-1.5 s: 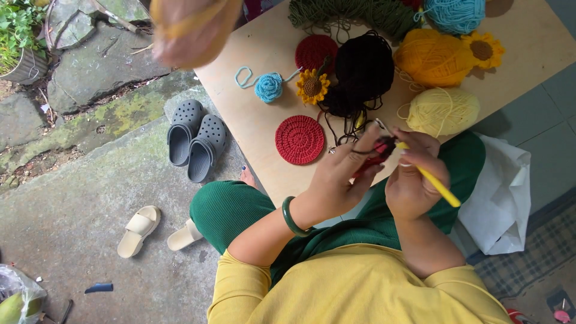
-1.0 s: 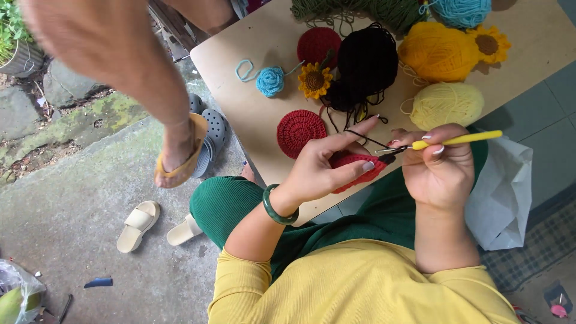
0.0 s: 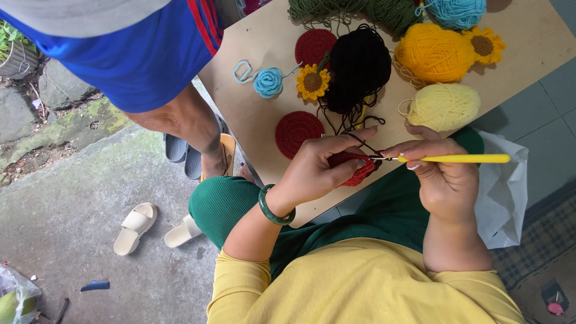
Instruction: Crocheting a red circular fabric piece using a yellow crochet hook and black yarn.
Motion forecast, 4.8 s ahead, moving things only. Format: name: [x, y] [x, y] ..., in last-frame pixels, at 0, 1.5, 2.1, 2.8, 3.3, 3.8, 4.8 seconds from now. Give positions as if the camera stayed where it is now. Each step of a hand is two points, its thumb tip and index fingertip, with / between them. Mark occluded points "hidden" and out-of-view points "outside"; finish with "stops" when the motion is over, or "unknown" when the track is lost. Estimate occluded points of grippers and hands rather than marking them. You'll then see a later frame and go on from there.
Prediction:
yellow crochet hook: [443, 158] [442, 193] [449, 159] [426, 190] [434, 175] [429, 181] [430, 125]
red crocheted circle with black edging: [354, 169] [355, 177] [359, 161] [347, 195] [362, 170] [352, 192] [374, 159]
left hand: [357, 162]/[375, 133] [372, 170]/[376, 117] [369, 164]/[383, 136] [362, 183]/[383, 148] [378, 171]/[382, 133] [379, 179]/[389, 140] [382, 178]/[384, 109]
right hand: [414, 158]/[410, 159] [409, 178]/[406, 181] [431, 156]/[421, 155] [396, 194]/[385, 187] [409, 175]/[397, 172] [406, 185]/[394, 174] [428, 125]/[416, 123]

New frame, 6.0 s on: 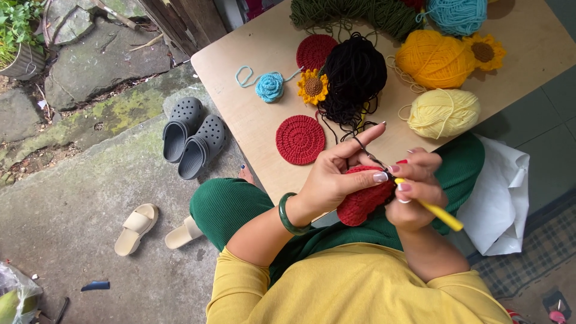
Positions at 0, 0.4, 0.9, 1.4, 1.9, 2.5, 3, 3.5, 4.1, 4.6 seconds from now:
yellow crochet hook: [423, 200] [432, 187] [442, 187] [444, 183] [430, 166] [403, 204] [442, 184] [444, 181] [427, 187] [425, 196]
red crocheted circle with black edging: [364, 196] [365, 202] [354, 195] [346, 197] [367, 179] [363, 193] [349, 194] [345, 196] [365, 183] [369, 190]
left hand: [386, 180]/[380, 127] [384, 180]/[381, 131] [375, 183]/[375, 126] [368, 184]/[377, 134] [378, 174]/[380, 124] [388, 187]/[389, 136] [370, 182]/[378, 128] [366, 183]/[383, 133] [381, 178]/[381, 122] [384, 182]/[381, 123]
right hand: [402, 199]/[397, 192] [410, 190]/[405, 186] [423, 194]/[419, 190] [430, 190]/[421, 187] [426, 167]/[414, 164] [375, 190]/[385, 194] [421, 188]/[417, 183] [422, 181]/[420, 181] [403, 182]/[396, 178] [404, 189]/[399, 186]

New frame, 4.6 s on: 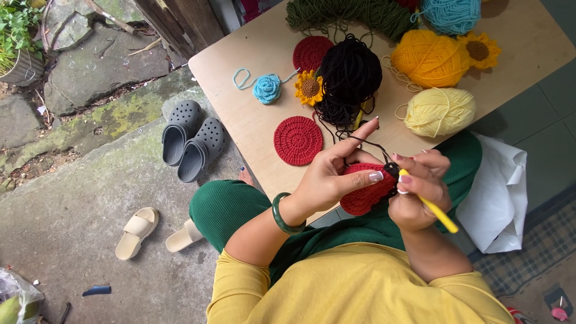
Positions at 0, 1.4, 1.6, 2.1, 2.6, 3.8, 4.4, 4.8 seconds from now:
yellow crochet hook: [422, 194] [418, 198] [417, 193] [432, 163] [438, 154] [426, 193] [437, 203] [447, 167]
red crocheted circle with black edging: [366, 189] [362, 169] [373, 171] [362, 183] [356, 185] [358, 177] [353, 187] [358, 167]
left hand: [381, 181]/[377, 123] [377, 172]/[358, 122] [388, 181]/[363, 134] [374, 174]/[363, 111] [372, 178]/[366, 117] [377, 170]/[371, 117] [371, 184]/[376, 124] [365, 169]/[384, 136]
right hand: [402, 188]/[397, 185] [392, 191]/[391, 189] [402, 188]/[394, 184] [429, 166]/[418, 162] [435, 162]/[422, 159] [391, 183]/[394, 174] [404, 204]/[404, 193] [431, 170]/[418, 168]

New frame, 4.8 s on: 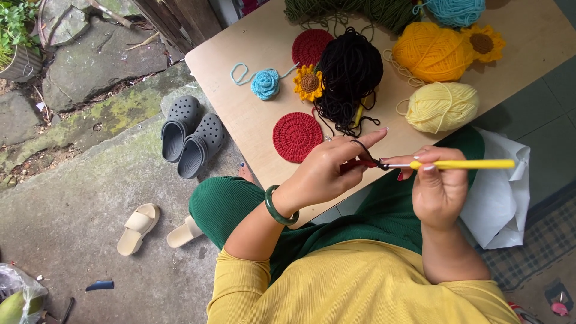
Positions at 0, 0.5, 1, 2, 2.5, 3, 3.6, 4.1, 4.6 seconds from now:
yellow crochet hook: [448, 165] [442, 185] [436, 190] [442, 177] [445, 183] [450, 183] [437, 180] [406, 204] [446, 186]
red crocheted circle with black edging: [357, 165] [362, 201] [363, 191] [349, 191] [347, 191] [346, 192] [360, 195] [363, 173] [356, 185]
left hand: [364, 167]/[384, 133] [383, 179]/[390, 127] [386, 179]/[386, 126] [372, 183]/[373, 142] [369, 184]/[368, 163] [364, 183]/[358, 182] [377, 184]/[386, 136] [389, 174]/[382, 129] [375, 183]/[375, 125]
right hand: [432, 168]/[419, 166] [423, 189]/[417, 180] [414, 195]/[407, 185] [424, 183]/[423, 182] [422, 186]/[416, 186] [427, 183]/[426, 184] [420, 185]/[415, 179] [383, 190]/[382, 191] [434, 189]/[427, 183]

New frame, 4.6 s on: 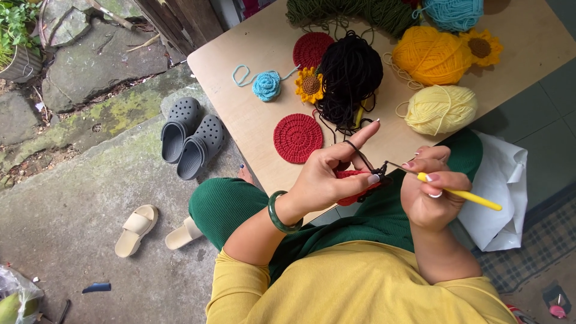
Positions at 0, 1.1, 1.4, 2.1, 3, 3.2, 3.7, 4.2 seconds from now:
yellow crochet hook: [445, 187] [425, 173] [425, 166] [428, 158] [428, 149] [424, 149] [421, 143] [411, 140]
red crocheted circle with black edging: [356, 186] [361, 174] [364, 167] [359, 171] [364, 178] [362, 179] [363, 175] [353, 178]
left hand: [376, 184]/[375, 127] [375, 165]/[375, 141] [378, 170]/[377, 144] [376, 165]/[369, 120] [335, 131]/[351, 109] [314, 119]/[329, 98] [306, 146]/[303, 132] [324, 145]/[320, 141]
right hand: [433, 191]/[427, 185] [413, 172]/[415, 165] [419, 167]/[412, 163] [429, 160]/[421, 156] [429, 151]/[419, 148] [424, 150]/[413, 147] [421, 142]/[412, 140] [405, 142]/[394, 138]

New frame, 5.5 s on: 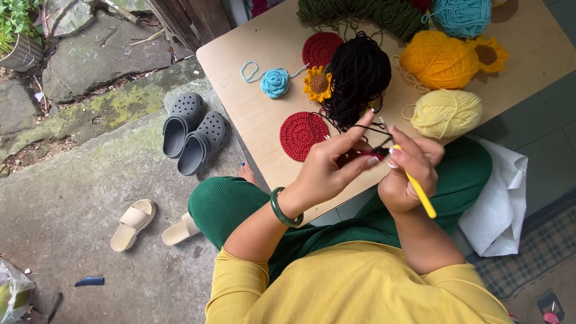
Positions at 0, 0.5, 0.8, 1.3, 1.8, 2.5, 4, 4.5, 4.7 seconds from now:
yellow crochet hook: [411, 176] [440, 145] [445, 155] [430, 177] [413, 187] [443, 188] [439, 168] [412, 195] [399, 198]
red crocheted circle with black edging: [360, 158] [355, 169] [350, 172] [353, 162] [367, 175] [355, 168] [370, 165] [365, 176] [366, 189]
left hand: [377, 160]/[376, 116] [366, 168]/[371, 128] [365, 164]/[370, 131] [364, 162]/[371, 132] [378, 166]/[373, 124] [365, 169]/[371, 124] [378, 191]/[386, 128] [382, 169]/[387, 128] [386, 172]/[384, 131]
right hand: [389, 162]/[387, 156] [434, 150]/[417, 147] [424, 158]/[411, 157] [393, 173]/[390, 164] [387, 173]/[391, 167] [417, 187]/[407, 179] [427, 174]/[412, 170] [387, 189]/[381, 182] [378, 175]/[381, 183]

